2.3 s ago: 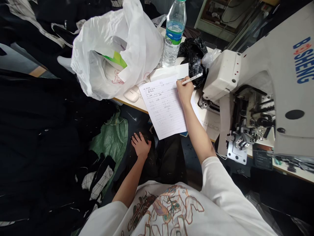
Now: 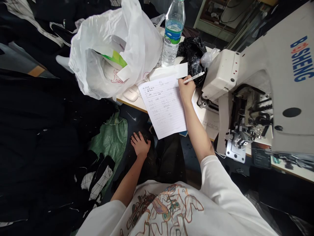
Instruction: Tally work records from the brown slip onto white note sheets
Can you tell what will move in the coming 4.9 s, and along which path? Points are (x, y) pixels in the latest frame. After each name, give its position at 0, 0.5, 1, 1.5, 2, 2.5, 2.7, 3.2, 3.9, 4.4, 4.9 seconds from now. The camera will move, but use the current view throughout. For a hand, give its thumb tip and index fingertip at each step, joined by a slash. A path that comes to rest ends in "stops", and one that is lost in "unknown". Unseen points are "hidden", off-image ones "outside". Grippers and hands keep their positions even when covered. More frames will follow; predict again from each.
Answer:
white pen: (194, 77) (194, 77) (195, 78) (194, 78) (185, 79) (184, 79) (185, 80) (186, 80) (185, 80) (182, 80) (186, 81)
right hand: (181, 80)/(185, 83) (182, 80)/(185, 83) (182, 80)/(185, 83) (180, 77)/(183, 83) (171, 82)/(176, 86) (171, 81)/(176, 86) (171, 81)/(176, 86) (172, 80)/(176, 86) (171, 82)/(176, 86) (168, 84)/(174, 88) (177, 76)/(177, 78)

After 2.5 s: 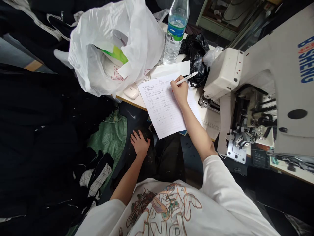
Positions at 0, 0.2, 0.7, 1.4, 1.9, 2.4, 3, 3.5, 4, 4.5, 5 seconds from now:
white pen: (186, 78) (187, 78) (188, 79) (187, 79) (184, 79) (188, 80) (188, 76) (184, 78) (184, 78) (197, 81) (193, 81)
left hand: (147, 139)/(139, 131) (147, 139)/(139, 131) (147, 139)/(139, 130) (147, 139)/(139, 130) (147, 139)/(139, 131) (147, 139)/(139, 131) (147, 139)/(139, 130) (147, 139)/(139, 130) (147, 138)/(139, 131) (159, 119)/(161, 113) (159, 116)/(161, 110)
right hand: (172, 80)/(177, 85) (173, 79)/(177, 84) (174, 78)/(177, 84) (172, 80)/(177, 85) (170, 82)/(175, 86) (179, 74)/(179, 77) (173, 76)/(178, 83) (170, 82)/(176, 86) (170, 81)/(176, 86) (187, 74)/(185, 82) (183, 75)/(182, 80)

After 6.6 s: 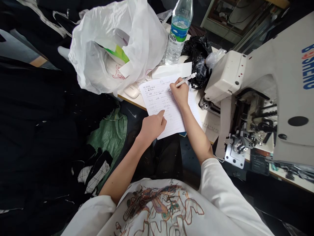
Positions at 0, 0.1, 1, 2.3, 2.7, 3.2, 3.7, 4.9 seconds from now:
white pen: (185, 80) (185, 80) (188, 80) (188, 80) (190, 80) (190, 79) (190, 80) (193, 79)
left hand: (162, 118)/(163, 111) (162, 118)/(163, 111) (163, 121)/(165, 115) (164, 121)/(165, 116) (165, 122)/(166, 117) stops
right hand: (172, 84)/(178, 87) (172, 83)/(178, 87) (175, 82)/(180, 86) (176, 82)/(180, 86) (177, 82)/(181, 86) (177, 82)/(181, 86) (178, 82)/(182, 85) (180, 79)/(184, 85)

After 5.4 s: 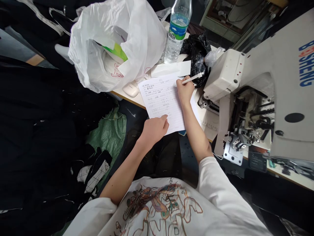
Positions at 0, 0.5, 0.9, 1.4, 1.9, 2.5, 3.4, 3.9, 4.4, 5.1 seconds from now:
white pen: (192, 78) (193, 78) (194, 78) (195, 79) (186, 82) (185, 106) stops
black smartphone: (258, 159) (258, 159) (258, 159) (258, 159) (258, 159) (258, 159) (257, 156) (196, 174) (155, 149) (154, 151)
left hand: (165, 121)/(165, 117) (164, 121)/(165, 118) (165, 121)/(165, 118) (164, 121)/(165, 117) (149, 129)/(146, 122) (149, 147)/(148, 143) (190, 171)/(187, 174) (186, 168)/(191, 169) (144, 161)/(147, 135) (156, 159)/(145, 133)
right hand: (180, 78)/(184, 84) (181, 79)/(184, 84) (182, 80)/(184, 83) (183, 80)/(185, 84) (182, 75)/(180, 74) (189, 139)/(183, 130) (244, 161)/(262, 163) (192, 192)/(202, 179) (160, 177)/(172, 152) (174, 164)/(174, 143)

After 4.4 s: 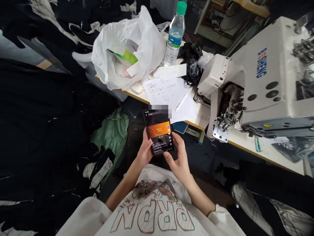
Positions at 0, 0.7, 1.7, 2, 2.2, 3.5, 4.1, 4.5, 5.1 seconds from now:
black smartphone: (159, 131) (159, 130) (165, 130) (164, 130) (164, 130) (162, 127) (158, 127) (155, 131) (148, 125)
left hand: (151, 137)/(152, 122) (161, 135)/(150, 119) (160, 143)/(157, 121) (160, 144)/(155, 119) (160, 145)/(155, 119) (156, 138)/(154, 118) (155, 141)/(153, 123) (152, 149)/(151, 125) (147, 141)/(143, 121)
right hand: (163, 152)/(173, 133) (174, 137)/(174, 124) (163, 131)/(175, 108) (169, 119)/(172, 110) (170, 116)/(171, 111) (169, 134)/(174, 112) (168, 127)/(166, 117) (161, 129)/(161, 116) (152, 135)/(158, 115)

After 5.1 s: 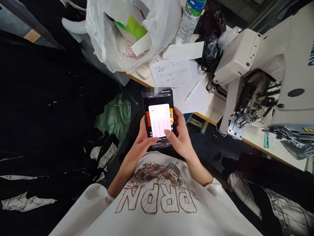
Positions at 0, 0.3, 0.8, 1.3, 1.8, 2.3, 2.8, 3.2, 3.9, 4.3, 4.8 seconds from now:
left hand: (159, 136)/(153, 112) (159, 132)/(154, 114) (164, 139)/(156, 114) (164, 140)/(157, 114) (165, 140)/(157, 114) (164, 137)/(157, 113) (160, 133)/(155, 113) (162, 134)/(156, 112) (160, 128)/(155, 113) (155, 126)/(155, 114) (157, 128)/(155, 114)
right hand: (164, 129)/(171, 106) (164, 135)/(174, 105) (165, 128)/(175, 108) (163, 128)/(175, 108) (163, 126)/(175, 108) (166, 127)/(175, 107) (163, 136)/(175, 102) (164, 134)/(176, 102) (169, 132)/(177, 106) (161, 137)/(176, 103) (171, 134)/(179, 105)

